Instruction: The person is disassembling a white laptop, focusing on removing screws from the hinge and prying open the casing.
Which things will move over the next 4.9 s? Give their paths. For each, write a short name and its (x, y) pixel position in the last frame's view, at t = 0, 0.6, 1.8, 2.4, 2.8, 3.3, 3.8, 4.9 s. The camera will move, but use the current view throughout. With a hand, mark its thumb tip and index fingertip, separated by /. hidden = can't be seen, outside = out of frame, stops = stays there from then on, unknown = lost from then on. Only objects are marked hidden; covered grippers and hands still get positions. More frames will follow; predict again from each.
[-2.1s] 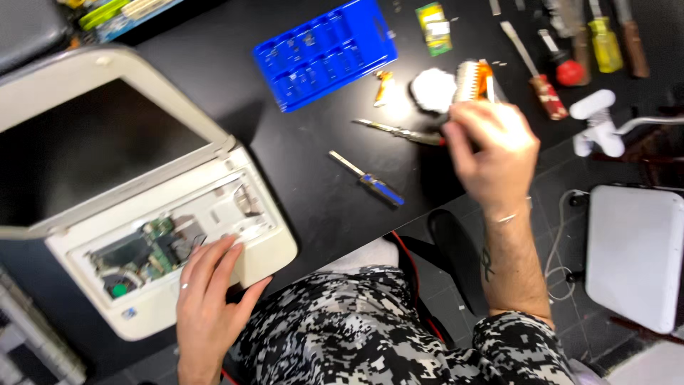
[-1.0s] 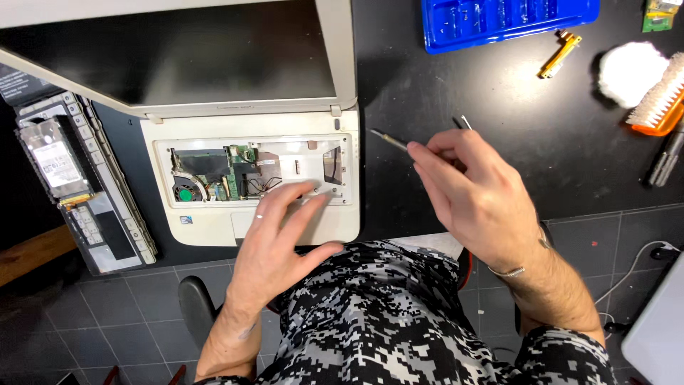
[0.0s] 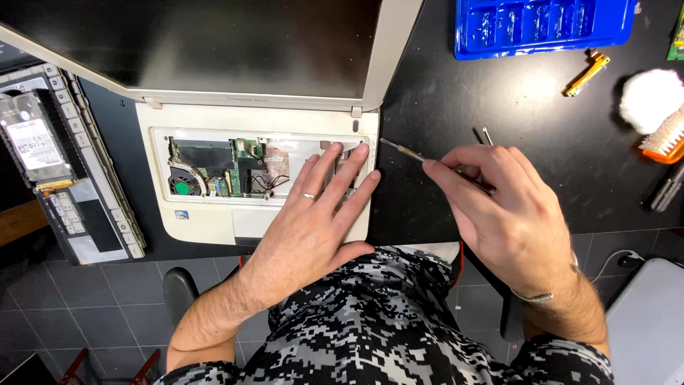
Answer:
clear tester screwdriver with red cap: (440, 167) (439, 161) (425, 192) (439, 175) (431, 153) (404, 170) (387, 166) (428, 123)
left hand: (377, 251)/(377, 172) (378, 251)/(377, 175) (347, 249)/(322, 199) (344, 251)/(322, 199) (342, 253)/(323, 199) (127, 97)/(4, 52) (168, 96)/(120, 50) (173, 104)/(134, 75)
right hand: (451, 168)/(429, 162) (454, 165)/(422, 155) (430, 196)/(431, 191) (438, 176)/(448, 173) (436, 148)/(440, 149) (404, 167)/(406, 148) (394, 171)/(392, 155) (437, 121)/(418, 114)

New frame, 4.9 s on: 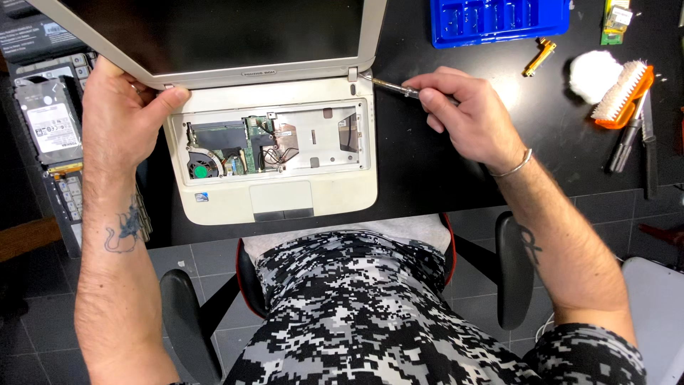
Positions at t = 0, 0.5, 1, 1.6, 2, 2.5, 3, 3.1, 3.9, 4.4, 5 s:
clear tester screwdriver with red cap: (417, 94) (412, 86) (408, 85) (410, 76) (404, 80) (400, 71) (394, 69) (396, 69) (397, 81) (403, 83) (400, 87)
right hand: (425, 94)/(407, 91) (404, 86)/(402, 79) (424, 81)/(404, 76) (404, 77)/(393, 86) (409, 66)/(402, 72) (383, 74)/(410, 67) (373, 80)/(397, 77) (373, 82)/(396, 78) (378, 130)/(419, 85) (379, 107)/(413, 94) (377, 101)/(426, 94)

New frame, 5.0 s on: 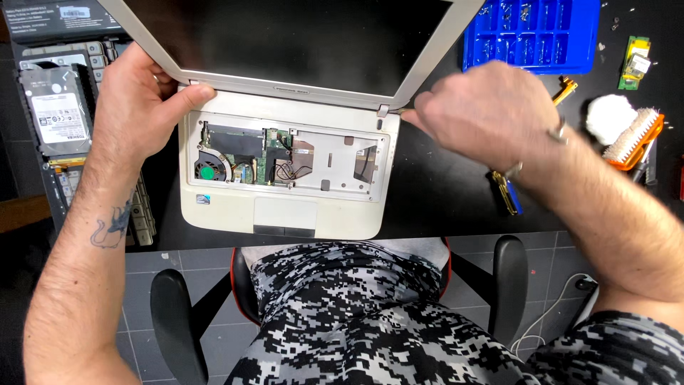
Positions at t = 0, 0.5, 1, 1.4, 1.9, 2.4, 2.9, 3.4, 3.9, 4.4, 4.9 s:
clear tester screwdriver with red cap: (427, 109) (449, 98) (445, 80) (448, 84) (450, 113) (452, 120) (433, 130) (458, 101) (473, 174) (450, 174) (440, 192)
left hand: (212, 91)/(191, 64) (214, 90)/(192, 63) (213, 91)/(191, 65) (212, 90)/(189, 64) (213, 91)/(187, 65) (211, 91)/(185, 64) (213, 90)/(186, 63) (213, 90)/(187, 63) (204, 97)/(184, 62) (339, 223)/(332, 193) (387, 232)/(361, 181)
right hand: (403, 121)/(453, 118) (436, 113)/(438, 98) (449, 62)/(431, 85) (456, 63)/(436, 84) (447, 111)/(431, 113) (454, 112)/(441, 115) (424, 127)/(421, 124) (463, 93)/(443, 105) (462, 199)/(474, 192) (453, 176)/(444, 166) (449, 193)/(429, 181)

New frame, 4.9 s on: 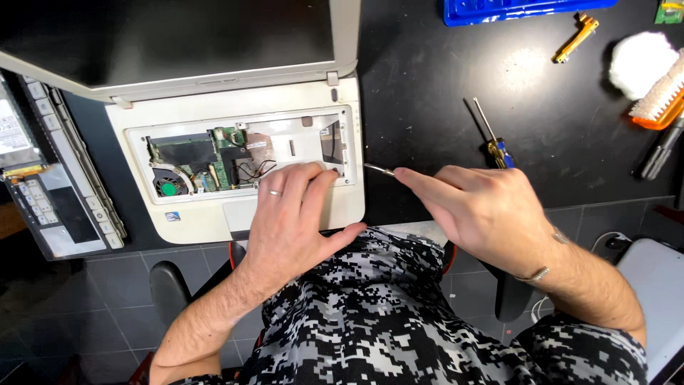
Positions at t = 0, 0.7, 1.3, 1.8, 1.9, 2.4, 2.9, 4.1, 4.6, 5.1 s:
white laptop: (230, 98) (230, 98) (247, 90) (243, 93) (243, 91) (241, 92) (236, 97) stops
clear tester screwdriver with red cap: (419, 182) (433, 155) (419, 116) (435, 115) (425, 99) (367, 200) (409, 124) (377, 111) (400, 60) (400, 60)
left hand: (366, 227)/(331, 174) (320, 216)/(290, 170) (68, 90)/(91, 67) (46, 91)/(97, 94) (33, 81)/(98, 109) (33, 63)/(81, 117) (239, 150)/(154, 87) (367, 235)/(349, 121) stops
right hand: (430, 182)/(405, 170) (448, 163)/(434, 154) (429, 130)/(414, 106) (428, 120)/(429, 104) (421, 103)/(425, 100) (328, 224)/(371, 203) (397, 127)/(389, 119) (384, 124)/(379, 108) (390, 66)/(374, 63) (372, 77)/(427, 60)

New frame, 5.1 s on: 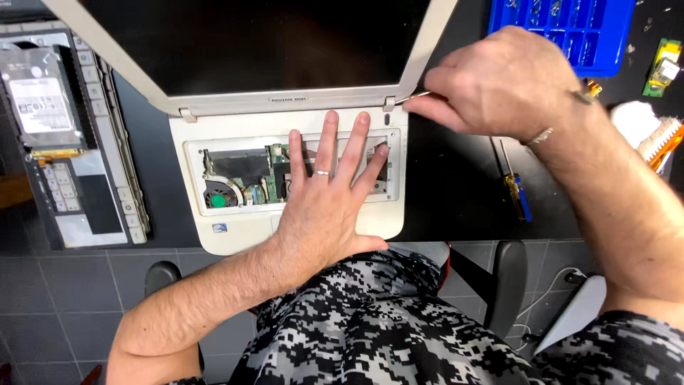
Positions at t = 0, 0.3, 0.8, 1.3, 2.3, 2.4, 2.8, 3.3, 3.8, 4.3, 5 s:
right hand: (409, 104)/(459, 95) (406, 118)/(455, 100) (404, 113)/(456, 93) (401, 115)/(462, 104) (398, 130)/(455, 110) (398, 129)/(456, 107) (401, 131)/(455, 108) (412, 110)/(447, 107) (416, 107)/(439, 103) (420, 115)/(455, 116) (411, 108)/(466, 104)

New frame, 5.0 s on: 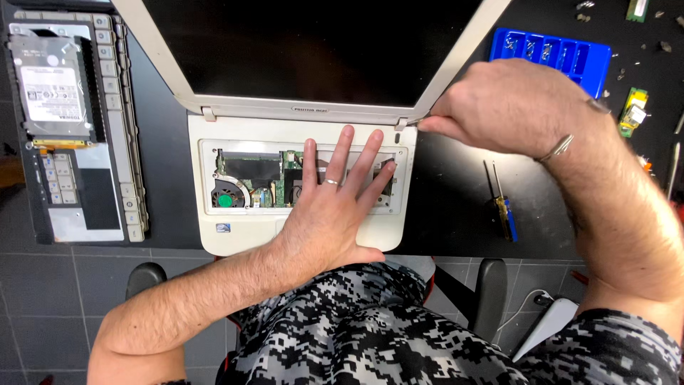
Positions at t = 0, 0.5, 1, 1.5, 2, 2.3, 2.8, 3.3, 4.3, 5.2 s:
clear tester screwdriver with red cap: (440, 115) (443, 112) (443, 115) (503, 172) (568, 232) (583, 243) (573, 228) stops
black-handled knife: hidden hidden hidden hidden (637, 220) (637, 220) (637, 220) (636, 218) (629, 228) (476, 223)
left hand: (383, 261)/(392, 163) (384, 262)/(394, 162) (384, 262)/(392, 163) (390, 264)/(396, 163) (384, 256)/(381, 206) (381, 252)/(385, 212) (369, 245)/(370, 207) (360, 241)/(361, 203) (376, 250)/(374, 207) (381, 267)/(395, 198)
right hand: (421, 129)/(470, 129) (423, 128)/(456, 128) (421, 129)/(465, 136) (507, 190)/(517, 184) (558, 223)/(573, 223) (588, 243)/(597, 241) (579, 228)/(584, 228) (634, 223)/(653, 217) (626, 243)/(640, 231) (491, 222)/(459, 202)

